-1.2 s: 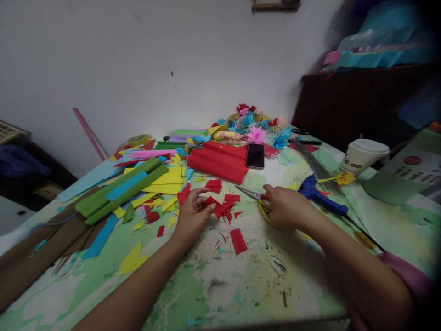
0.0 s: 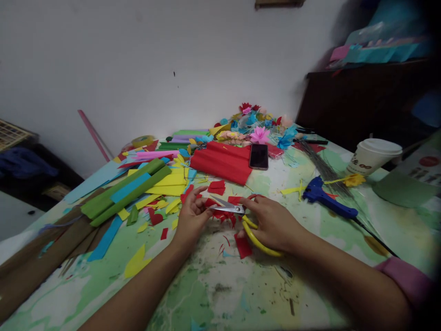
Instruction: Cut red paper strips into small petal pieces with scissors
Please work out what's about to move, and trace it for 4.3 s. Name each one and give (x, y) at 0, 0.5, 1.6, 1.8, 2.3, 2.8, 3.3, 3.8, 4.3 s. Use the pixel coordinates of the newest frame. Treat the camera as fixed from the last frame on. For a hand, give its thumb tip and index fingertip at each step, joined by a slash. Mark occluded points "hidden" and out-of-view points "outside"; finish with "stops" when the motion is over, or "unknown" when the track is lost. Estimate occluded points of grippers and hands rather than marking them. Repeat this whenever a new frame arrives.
left hand: (217, 207)/(207, 187) (217, 208)/(206, 186) (216, 206)/(204, 186) (216, 205)/(204, 186) (212, 202)/(200, 185) (210, 201)/(198, 184) (214, 205)/(203, 185) (212, 203)/(200, 184) (211, 202)/(197, 186)
right hand: (239, 231)/(239, 206) (239, 232)/(239, 211) (237, 231)/(238, 214) (238, 230)/(237, 213) (237, 232)/(237, 216) (237, 231)/(238, 216) (239, 230)/(239, 214) (239, 227)/(241, 216) (239, 227)/(240, 205)

